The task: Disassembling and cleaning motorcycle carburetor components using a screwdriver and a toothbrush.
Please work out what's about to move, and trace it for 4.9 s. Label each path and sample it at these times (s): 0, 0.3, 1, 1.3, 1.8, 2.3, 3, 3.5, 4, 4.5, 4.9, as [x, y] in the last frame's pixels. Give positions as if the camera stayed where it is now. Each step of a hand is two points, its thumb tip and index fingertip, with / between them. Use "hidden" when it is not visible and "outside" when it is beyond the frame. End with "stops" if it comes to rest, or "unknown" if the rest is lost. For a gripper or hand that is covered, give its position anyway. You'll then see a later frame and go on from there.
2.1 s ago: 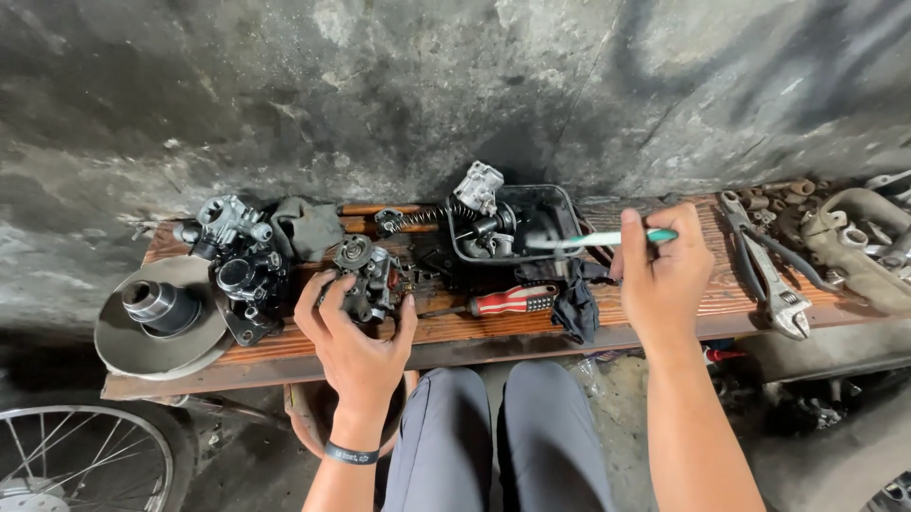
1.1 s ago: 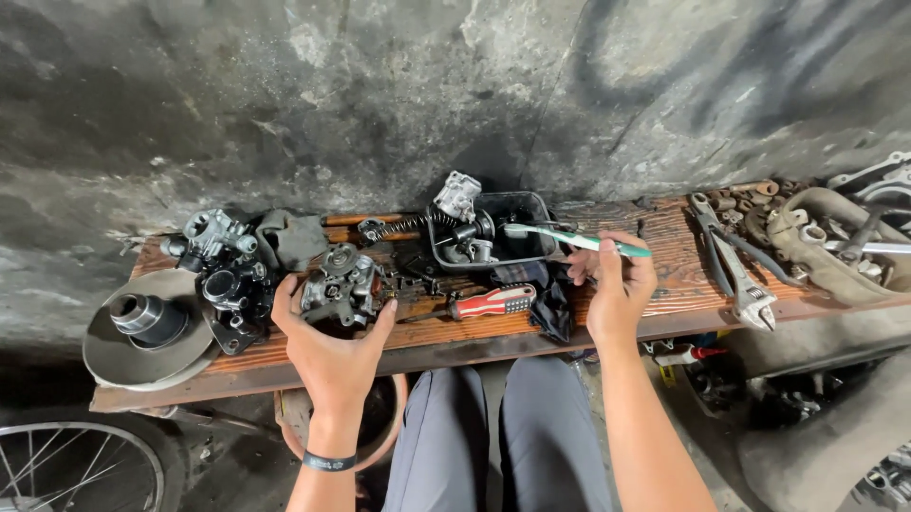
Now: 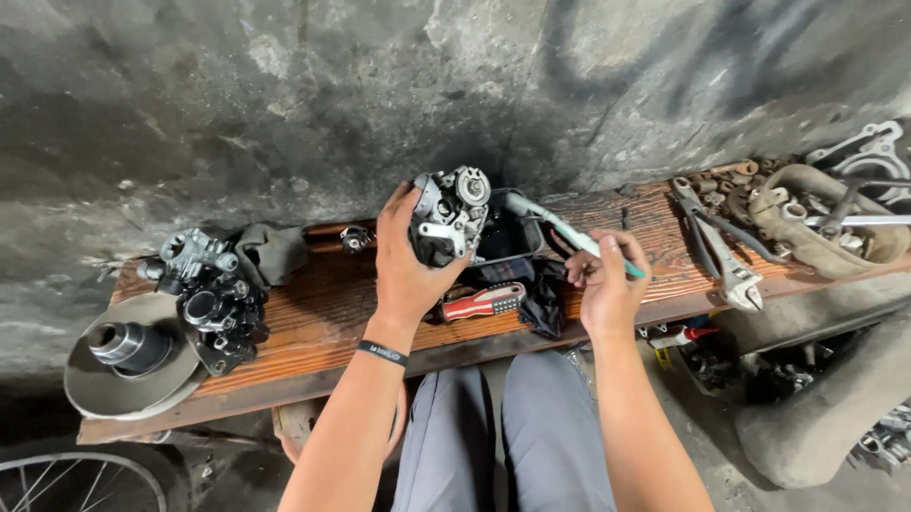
silver carburetor body: [450, 218] [451, 218] [443, 218] [441, 219] [434, 219] [431, 218] [428, 219] [427, 219] [416, 213] [421, 219] [422, 223]
green and white toothbrush: [575, 235] [578, 243] [513, 256] [518, 268] [495, 276] [454, 280] [459, 264] [470, 270] [532, 234] [551, 254] [553, 258]
left hand: [470, 242]/[417, 187] [470, 243]/[420, 188] [463, 244]/[413, 195] [460, 238]/[414, 199] [452, 237]/[405, 206] [459, 242]/[395, 207] [457, 241]/[395, 207] [457, 244]/[394, 204] [445, 241]/[380, 194] [444, 242]/[390, 200] [445, 244]/[395, 204]
right hand: [611, 238]/[599, 237] [620, 251]/[604, 249] [533, 262]/[522, 264] [531, 270]/[529, 274] [515, 288]/[510, 295] [462, 309]/[463, 303] [463, 291]/[464, 286] [481, 298]/[480, 290] [558, 250]/[551, 246] [568, 244]/[559, 249] [578, 250]/[566, 254]

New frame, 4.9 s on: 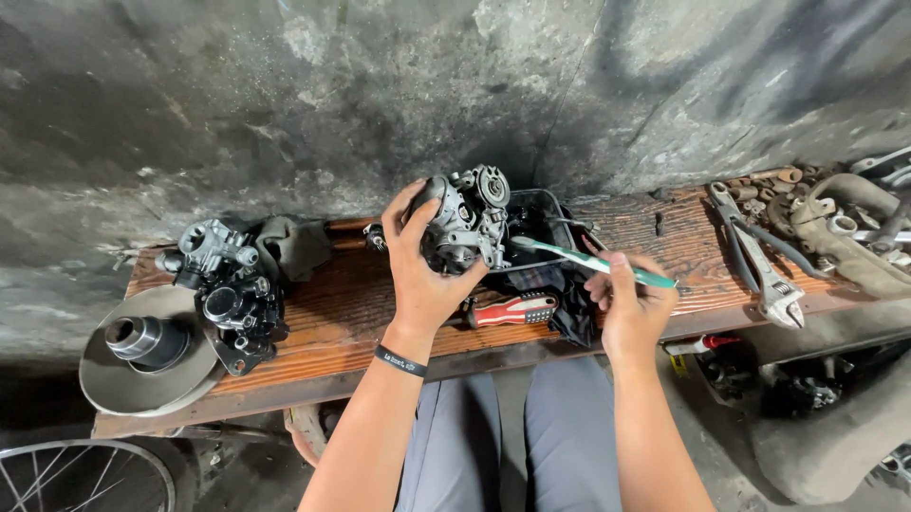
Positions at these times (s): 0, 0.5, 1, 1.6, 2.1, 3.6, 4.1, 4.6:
silver carburetor body: [463, 220] [467, 223] [462, 219] [473, 224] [491, 229] [476, 230] stops
green and white toothbrush: [592, 262] [559, 244] [555, 239] [557, 234] [560, 240] [562, 239] [566, 235] [571, 236]
left hand: [484, 243]/[438, 200] [492, 248]/[436, 200] [493, 244]/[424, 194] [495, 252]/[439, 197] [505, 268]/[470, 194] [498, 267]/[441, 192] [495, 263]/[435, 189] [499, 268]/[449, 193]
right hand: [620, 255]/[606, 258] [593, 257]/[587, 266] [582, 254]/[580, 266] [587, 247]/[584, 258] [588, 252]/[587, 264] [598, 218]/[586, 222] [606, 214]/[592, 221] [612, 214]/[595, 223]

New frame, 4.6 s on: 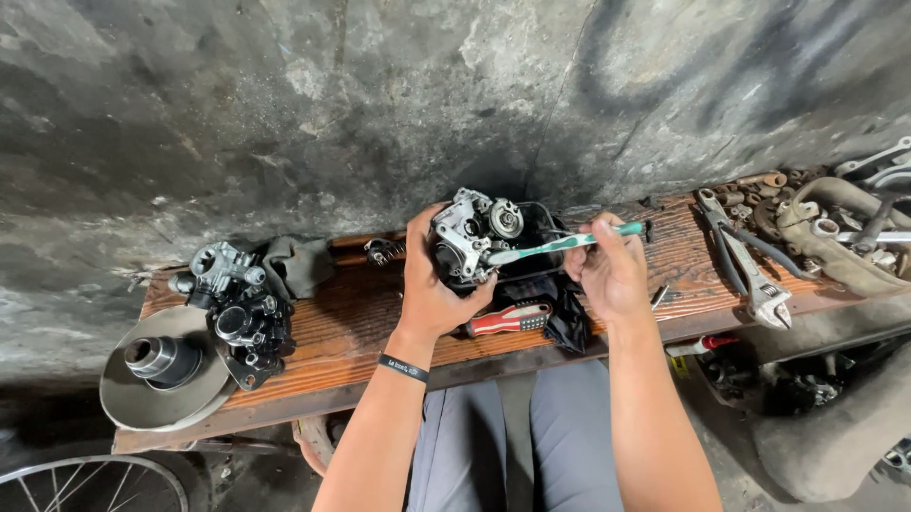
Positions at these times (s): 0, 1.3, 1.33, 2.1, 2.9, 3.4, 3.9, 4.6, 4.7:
silver carburetor body: [473, 238] [462, 237] [463, 237] [426, 222] [423, 221] [451, 232] stops
green and white toothbrush: [565, 243] [599, 260] [597, 260] [573, 271] [584, 264] [577, 269] stops
left hand: [495, 276]/[444, 206] [502, 270]/[426, 230] [501, 270]/[425, 231] [485, 253]/[382, 201] [461, 248]/[394, 209] [490, 262]/[421, 210] [484, 261]/[411, 230] [485, 260]/[429, 216] [486, 261]/[435, 213]
right hand: [603, 221]/[588, 230] [626, 253]/[623, 272] [623, 253]/[619, 272] [587, 256]/[581, 279] [602, 252]/[604, 270] [589, 253]/[588, 271] stops

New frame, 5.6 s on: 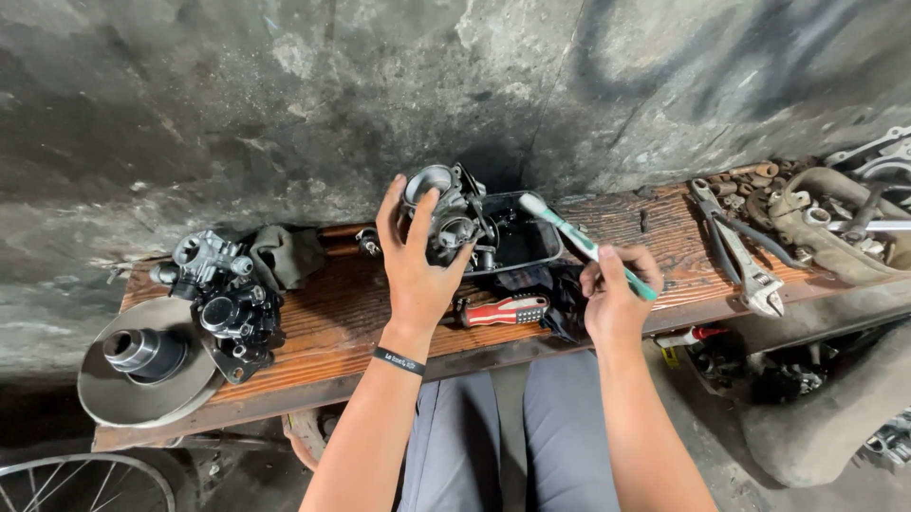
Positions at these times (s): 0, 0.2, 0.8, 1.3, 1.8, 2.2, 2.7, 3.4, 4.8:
green and white toothbrush: [589, 247] [587, 272] [534, 275] [521, 278] [485, 298] [473, 292] [473, 294] [475, 294] [550, 240]
right hand: [611, 248]/[611, 255] [608, 279]/[611, 283] [541, 283]/[550, 287] [528, 280]/[533, 287] [492, 307]/[496, 310] [466, 299]/[477, 317] [461, 297]/[473, 309] [465, 308]/[471, 316] [553, 238]/[555, 228]

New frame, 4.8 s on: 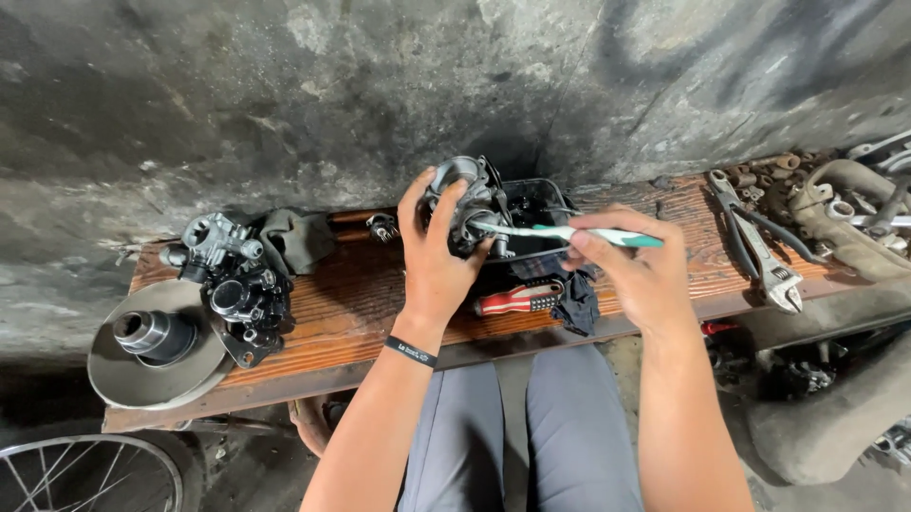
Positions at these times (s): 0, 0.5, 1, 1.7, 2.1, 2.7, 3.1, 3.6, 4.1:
green and white toothbrush: [567, 233] [576, 232] [580, 222] [584, 251] [577, 230] [560, 237] [574, 246] [605, 259] [571, 259]
left hand: [493, 236]/[464, 184] [492, 235]/[465, 183] [492, 236]/[467, 185] [495, 238]/[465, 185] [498, 240]/[475, 185] [500, 242]/[477, 186] [499, 242]/[468, 188] [500, 232]/[423, 185] [489, 236]/[441, 183]
right hand: [570, 232]/[572, 221] [582, 233]/[584, 224] [580, 225]/[586, 215] [609, 249]/[606, 244] [606, 225]/[603, 217] [583, 232]/[581, 223] [597, 240]/[595, 244] [637, 248]/[619, 262] [581, 266]/[588, 254]

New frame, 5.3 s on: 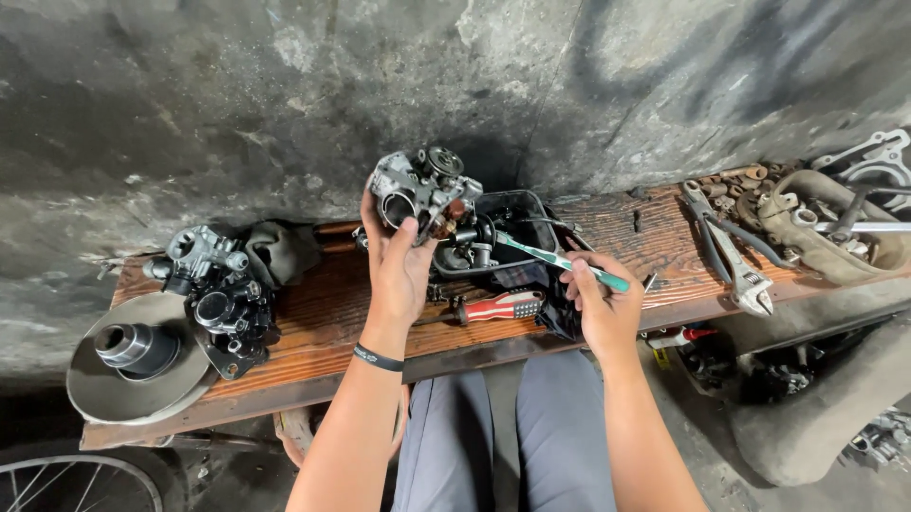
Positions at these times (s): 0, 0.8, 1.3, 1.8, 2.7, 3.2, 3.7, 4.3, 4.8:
silver carburetor body: [420, 192] [428, 201] [423, 203] [430, 212] [463, 235] [461, 230] [464, 230] stops
green and white toothbrush: [564, 262] [563, 260] [570, 259] [569, 257] [533, 203] [530, 211] [618, 227] [586, 243] [645, 216]
left hand: [415, 219]/[377, 181] [450, 246]/[404, 190] [440, 239]/[386, 189] [431, 233]/[388, 196] [447, 242]/[425, 208] [458, 234]/[425, 194] [453, 239]/[425, 197] [470, 249]/[434, 186] [510, 267]/[455, 199]
right hand: [578, 259]/[570, 256] [571, 263]/[572, 255] [588, 258]/[576, 257] [587, 256]/[575, 254] [566, 192]/[550, 188] [562, 201]/[545, 196] [644, 211]/[631, 220] [598, 228]/[596, 244] [672, 197]/[680, 221]

